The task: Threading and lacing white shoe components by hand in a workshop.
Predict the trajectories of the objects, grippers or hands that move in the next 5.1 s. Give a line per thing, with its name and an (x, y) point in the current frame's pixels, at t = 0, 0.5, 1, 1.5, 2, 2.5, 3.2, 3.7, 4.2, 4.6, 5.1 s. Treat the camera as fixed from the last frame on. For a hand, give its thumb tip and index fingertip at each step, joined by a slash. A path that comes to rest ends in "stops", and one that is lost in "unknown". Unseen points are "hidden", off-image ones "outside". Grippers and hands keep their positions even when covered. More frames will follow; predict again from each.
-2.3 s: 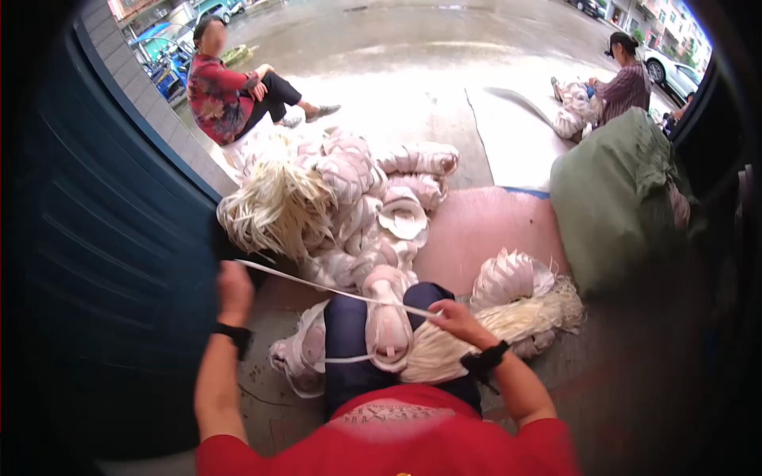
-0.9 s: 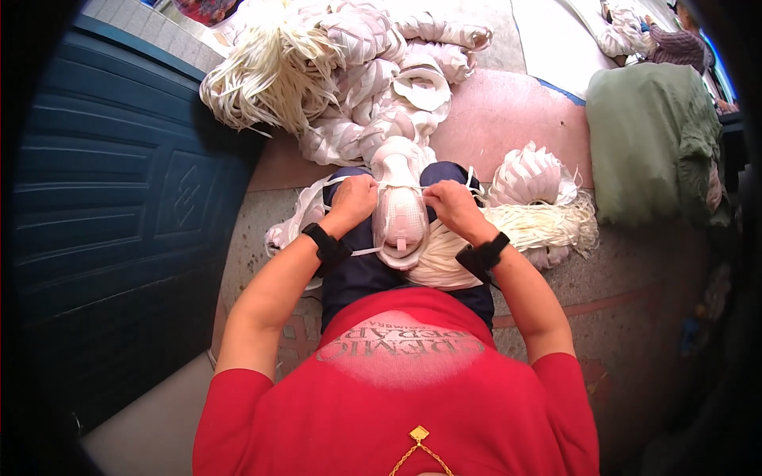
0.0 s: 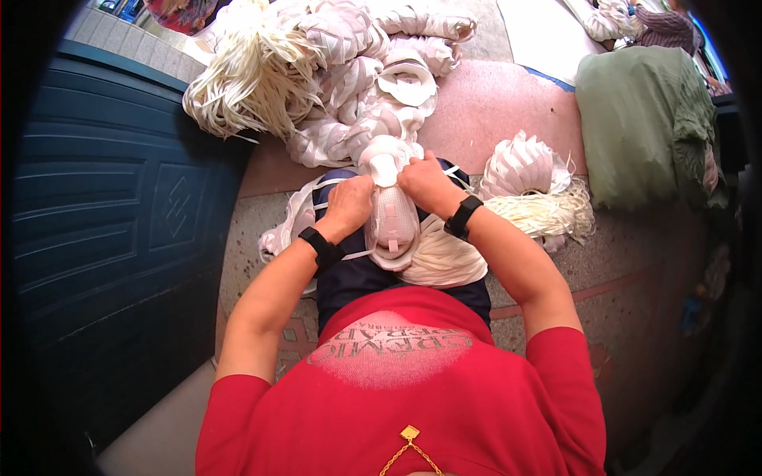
white shoelace: (387, 187) (390, 186) (390, 192) (400, 185) (403, 179) (383, 192) (376, 190) (419, 187) (395, 181) (389, 188) (419, 163)
left hand: (368, 188)/(369, 188) (383, 202)/(371, 198) (374, 201)/(375, 197) (402, 196)/(393, 186) (402, 197)/(399, 193) (378, 196)/(375, 199) (373, 198)/(376, 188) (417, 195)/(413, 196) (399, 184)/(398, 191) (370, 183)/(369, 180) (372, 173)/(369, 172)
right hand: (410, 184)/(411, 185) (403, 195)/(414, 191) (413, 193)/(412, 190) (410, 196)/(411, 191) (408, 192)/(411, 191) (387, 211)/(390, 211) (384, 200)/(386, 197) (422, 171)/(414, 179) (400, 176)/(393, 182) (403, 172)/(393, 183) (541, 32)/(515, 15)

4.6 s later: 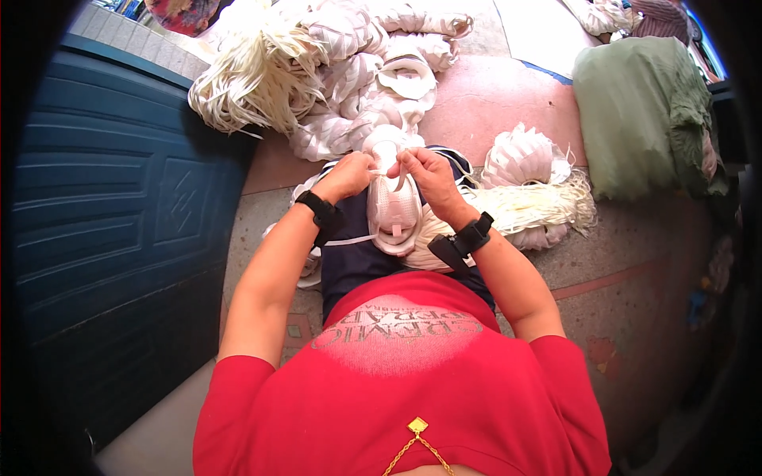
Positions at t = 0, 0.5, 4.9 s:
white shoelace: (391, 174) (417, 141) (385, 178)
left hand: (373, 171)/(371, 169) (374, 160)/(370, 160) (238, 154)/(247, 151)
right hand: (403, 156)/(395, 167) (515, 4)/outside (442, 184)/(441, 187)

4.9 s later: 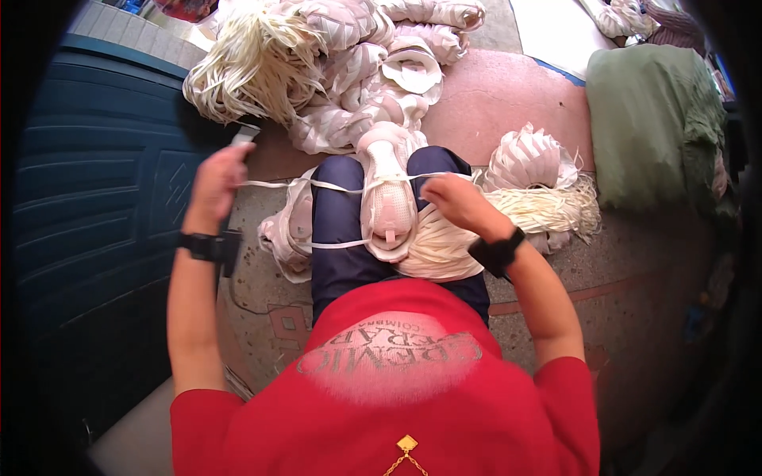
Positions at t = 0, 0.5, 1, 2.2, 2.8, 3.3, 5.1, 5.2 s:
left hand: (227, 151)/(238, 147) (369, 193)/(370, 190) (360, 185)/(359, 185) (367, 197)/(359, 194) (363, 203)/(363, 192) (364, 199)/(367, 188) (369, 189)/(370, 186) (371, 191)/(371, 189)
right hand: (442, 189)/(441, 191) (419, 179)/(419, 179) (412, 178)/(417, 177) (396, 187)/(409, 183) (401, 185)/(406, 184) (407, 186)/(409, 185) (377, 188)/(385, 183) (380, 189)/(384, 188)

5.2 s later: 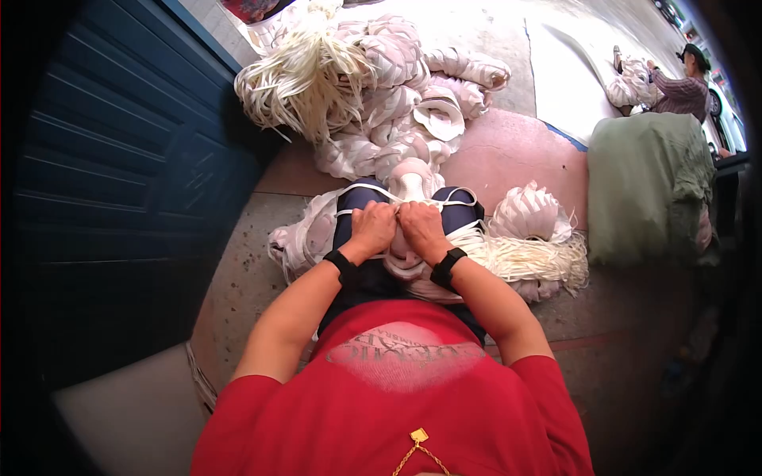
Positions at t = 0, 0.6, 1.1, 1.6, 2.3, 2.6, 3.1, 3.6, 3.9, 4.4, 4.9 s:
white shoelace: (399, 203) (396, 198) (446, 186) (474, 214) (413, 215) (414, 213) (408, 212) (414, 210) (414, 212) (429, 210) (431, 210)
left hand: (395, 216)/(394, 215) (381, 193)/(383, 190) (384, 194)/(382, 195) (446, 226)/(445, 227) (349, 184)/(357, 191) (391, 218)/(392, 217) (386, 216)/(381, 218) (396, 220)/(390, 219) (398, 230)/(392, 222) (421, 215)/(417, 210) (421, 214)/(417, 213)

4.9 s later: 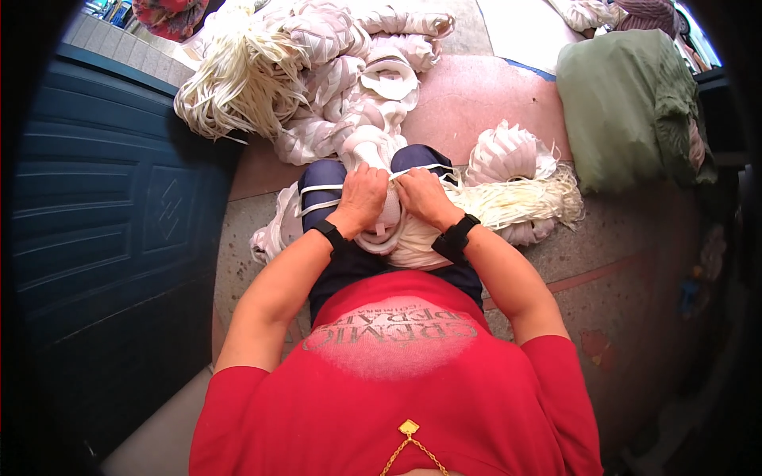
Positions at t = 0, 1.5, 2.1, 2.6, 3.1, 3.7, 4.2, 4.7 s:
white shoelace: (393, 176) (375, 168) (377, 183) (355, 185) (403, 176) (404, 179) (346, 187) (384, 183)
pale pink and white shoe upper: (380, 199) (367, 208) (372, 205) (370, 202) (376, 201) stops
left hand: (384, 183)/(379, 183) (390, 159)/(385, 151) (351, 191)/(348, 190) (329, 196)/(328, 192) (349, 177)/(347, 177) (369, 191)/(369, 192) (181, 114)/(189, 113) (372, 196)/(370, 196)
right hand: (401, 187)/(402, 185) (399, 138)/(394, 132) (400, 161)/(406, 174) (366, 195)/(369, 195) (658, 101)/(663, 125) (636, 102)/(631, 100) (408, 173)/(402, 177) (402, 189)/(406, 198)

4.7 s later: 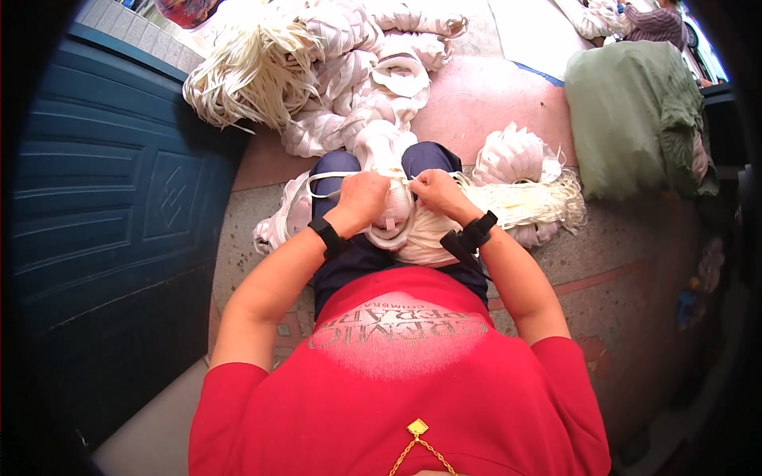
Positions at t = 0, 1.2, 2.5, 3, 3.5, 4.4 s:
white shoelace: (395, 178) (389, 186) (383, 170) (384, 179) (383, 182) (379, 189)
left hand: (383, 192)/(380, 191) (393, 199)/(393, 201) outside (375, 205)/(377, 194) (374, 203)/(376, 193) (174, 183)/(177, 187)
right hand: (413, 186)/(416, 195) (401, 187)/(399, 185) (402, 184)/(405, 186) (397, 181)/(392, 176) (391, 186)/(386, 175) (601, 100)/(596, 103)

